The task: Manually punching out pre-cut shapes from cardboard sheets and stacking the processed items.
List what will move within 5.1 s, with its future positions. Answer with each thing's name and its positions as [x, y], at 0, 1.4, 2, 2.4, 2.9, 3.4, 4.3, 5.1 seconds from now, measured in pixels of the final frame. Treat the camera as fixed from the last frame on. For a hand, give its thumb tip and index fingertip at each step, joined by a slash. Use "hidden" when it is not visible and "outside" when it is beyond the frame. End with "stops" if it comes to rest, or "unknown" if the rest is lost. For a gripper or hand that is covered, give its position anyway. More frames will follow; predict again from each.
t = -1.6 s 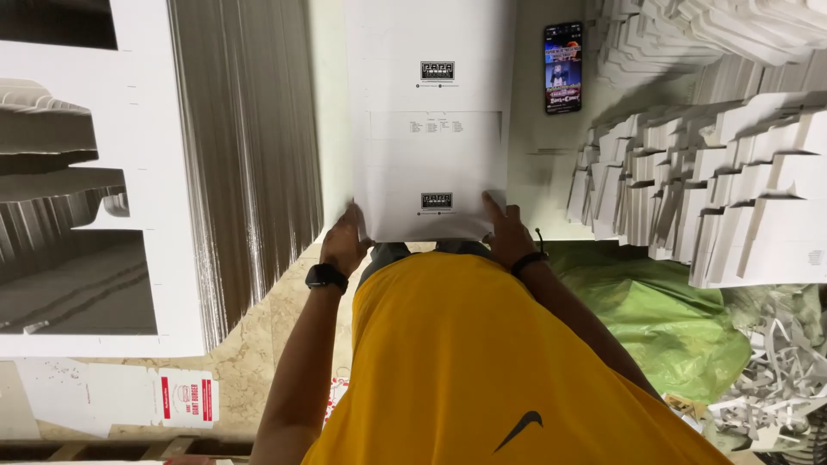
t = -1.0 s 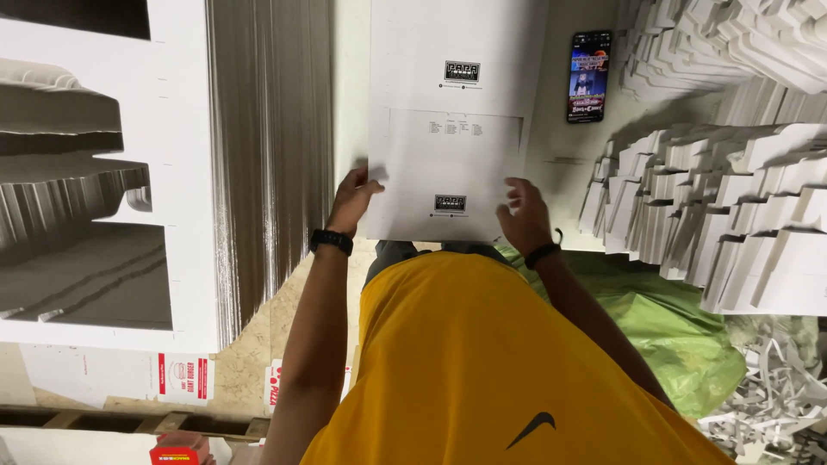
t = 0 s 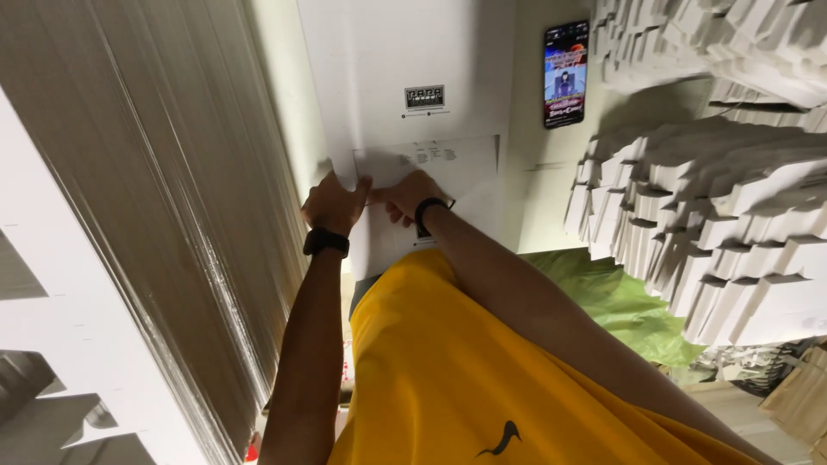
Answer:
stack of white die-cut cardboard sheets: [416, 116] [416, 147] [407, 175] [409, 172] [417, 175] [413, 179] [423, 173] [424, 170]
left hand: [369, 181]/[345, 181] [376, 271]/[364, 266] [401, 267]/[394, 268] [407, 259]/[415, 281] [428, 285]/[423, 288] [389, 270]/[359, 289] [406, 283]/[381, 290] [385, 257]/[362, 247]
right hand: [365, 196]/[387, 210] [394, 202]/[400, 201] [419, 272]/[405, 221] [418, 272]/[399, 208] [433, 250]/[399, 203] [406, 262]/[400, 208] [394, 281]/[409, 202] [410, 231]/[424, 225]

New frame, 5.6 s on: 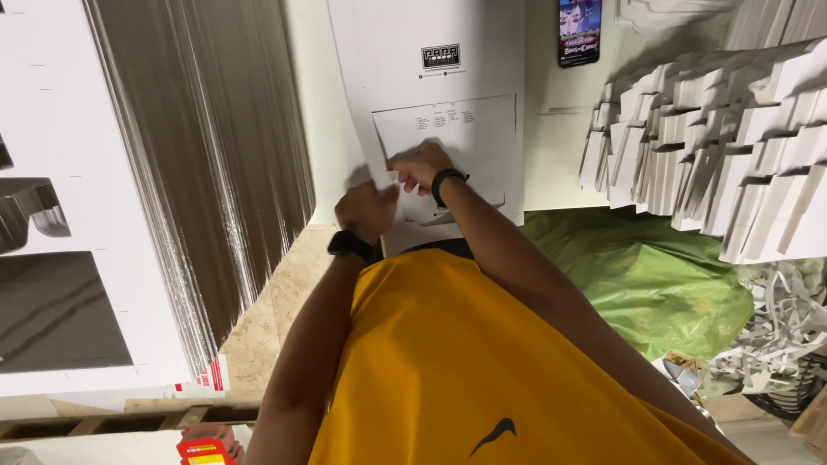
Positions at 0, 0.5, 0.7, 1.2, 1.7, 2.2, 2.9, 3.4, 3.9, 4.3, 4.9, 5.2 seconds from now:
left hand: [400, 186]/[383, 196] [378, 207]/[361, 186] [382, 213]/[361, 186] [379, 193]/[366, 183] [388, 190]/[373, 180] [392, 176]/[384, 170] [387, 188]/[360, 170] [380, 183]/[360, 166] [396, 191]/[379, 184] [396, 167]/[370, 165] [398, 159]/[370, 155] [404, 160]/[389, 172]
right hand: [385, 165]/[398, 179] [395, 189]/[410, 209] [387, 192]/[409, 210] [387, 194]/[405, 210] [403, 190]/[411, 204] [402, 179]/[408, 192] [401, 183]/[407, 195] [394, 192]/[413, 205] [408, 189]/[418, 200] [404, 180]/[410, 195] [391, 158]/[400, 170] [399, 161]/[402, 173]

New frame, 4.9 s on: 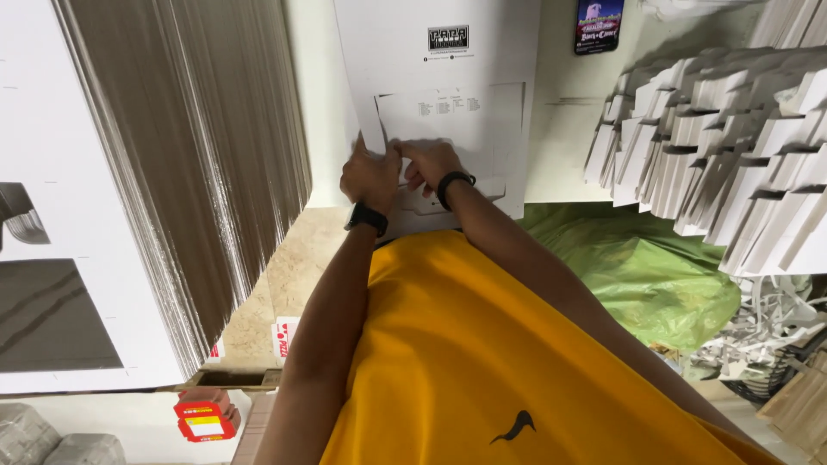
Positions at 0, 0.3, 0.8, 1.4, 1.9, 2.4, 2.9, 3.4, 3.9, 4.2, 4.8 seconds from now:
left hand: [398, 145]/[369, 138] [404, 147]/[388, 160] [392, 154]/[374, 149] [395, 150]/[379, 134] [389, 151]/[381, 146] [393, 155]/[388, 150] [387, 151]/[365, 154] [396, 163]/[376, 163] [382, 152]/[349, 151] [383, 155]/[348, 156] [395, 161]/[375, 160]
right hand: [391, 146]/[399, 157] [398, 149]/[401, 161] [404, 164]/[411, 181] [401, 164]/[410, 178] [403, 168]/[408, 178] [409, 167]/[409, 178] [410, 179]/[418, 189] [418, 167]/[420, 180] [407, 181]/[420, 193] [410, 163]/[413, 184] [398, 154]/[400, 172]

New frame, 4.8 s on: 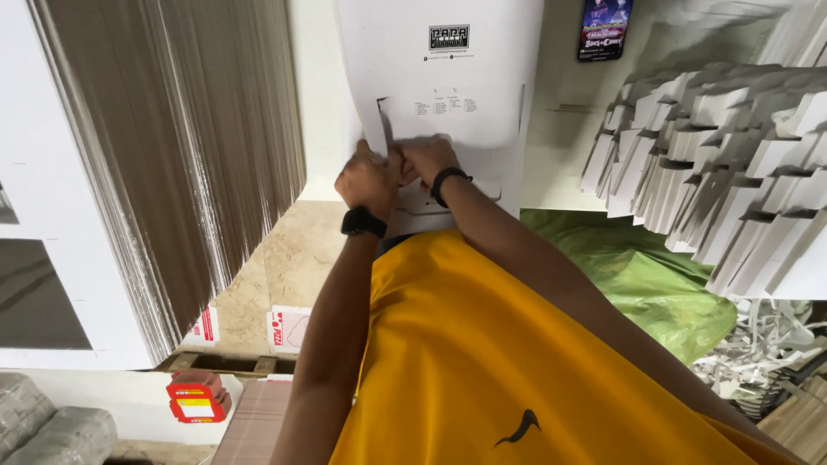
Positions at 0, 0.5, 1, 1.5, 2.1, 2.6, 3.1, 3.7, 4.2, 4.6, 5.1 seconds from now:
left hand: [393, 156]/[374, 154] [391, 145]/[353, 136] [387, 146]/[360, 152] [388, 144]/[354, 152] [389, 147]/[373, 146] [389, 149]/[366, 151] [387, 155]/[376, 158] [404, 196]/[351, 155] [398, 211]/[343, 167] [441, 163]/[401, 112] [500, 121]/[435, 75]
right hand: [395, 149]/[395, 168] [393, 179]/[410, 195] [399, 167]/[420, 186] [402, 173]/[417, 188] [401, 160]/[407, 178] [408, 170]/[409, 184] [392, 137]/[403, 162] [402, 137]/[404, 146] [531, 191]/[532, 193] [519, 174]/[521, 183] [505, 150]/[513, 140]

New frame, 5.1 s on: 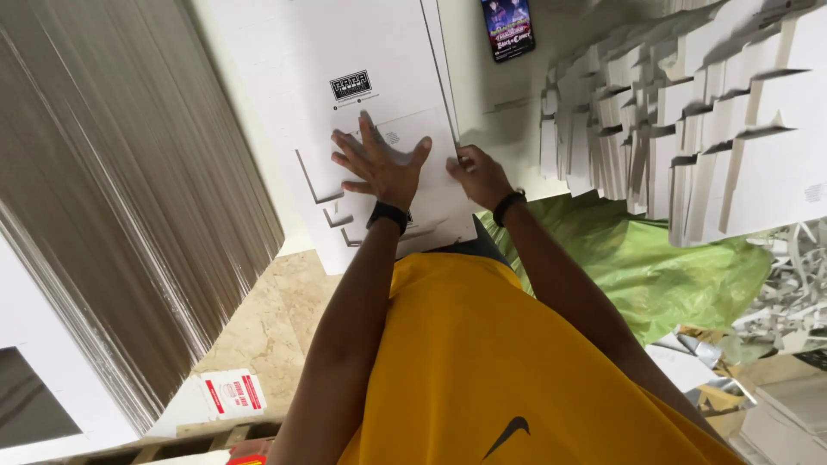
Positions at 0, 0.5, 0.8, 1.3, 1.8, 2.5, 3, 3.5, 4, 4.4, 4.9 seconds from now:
stack of white die-cut cardboard sheets: [355, 110] [352, 107] [353, 110] [355, 104] [351, 95] [342, 90] [340, 91] [341, 90] [343, 90] [347, 96] [354, 114]
left hand: [429, 141]/[357, 117] [433, 135]/[344, 122] [431, 134]/[340, 121] [440, 143]/[348, 113] [439, 150]/[355, 108] [443, 148]/[352, 104] [441, 147]/[350, 105] [441, 149]/[350, 105] [443, 149]/[350, 104] [438, 156]/[353, 109] [448, 189]/[376, 131]
right hand: [445, 164]/[453, 153] [445, 128]/[450, 117] [441, 129]/[450, 125] [446, 165]/[457, 153] [444, 172]/[456, 164] [445, 176]/[458, 179] [444, 178]/[455, 180] [443, 176]/[455, 179] [445, 177]/[456, 177] [449, 178]/[458, 171] [451, 187]/[462, 179]

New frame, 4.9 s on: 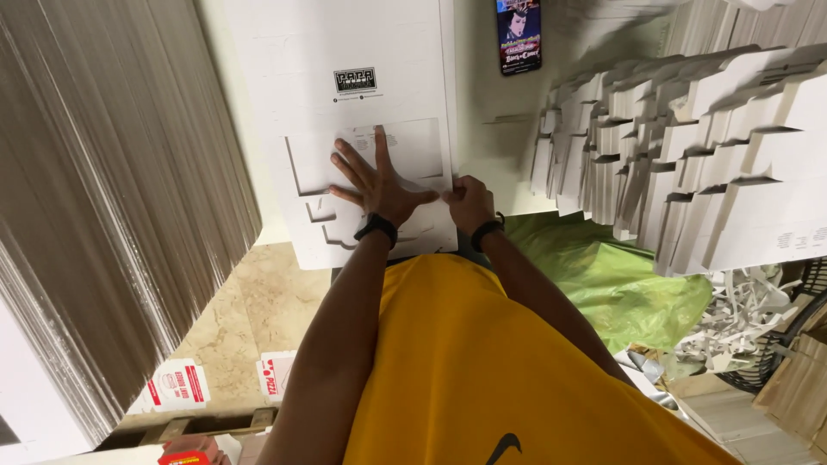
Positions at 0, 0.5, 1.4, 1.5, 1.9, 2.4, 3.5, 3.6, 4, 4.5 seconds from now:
stack of white die-cut cardboard sheets: [354, 106] [358, 110] [356, 105] [355, 103] [353, 101] [355, 96] [346, 122] [345, 126] [350, 121] [347, 95]
bunch of white cardboard box blanks: hidden hidden hidden hidden hidden [371, 176] [381, 203] [386, 201] [597, 294] outside
left hand: [443, 196]/[377, 128] [440, 198]/[379, 129] [440, 192]/[384, 125] [436, 192]/[385, 126] [425, 196]/[384, 128] [419, 202]/[386, 125] [388, 229]/[385, 199] [386, 224]/[381, 188] [379, 246]/[381, 211] [397, 257]/[393, 234]
right hand: [442, 194]/[453, 186] [445, 196]/[452, 192] [432, 182]/[446, 200] [427, 183]/[448, 195] [413, 187]/[450, 208] [440, 207]/[445, 211] [409, 217]/[411, 212] [420, 221]/[423, 217] [644, 368]/[667, 353] outside

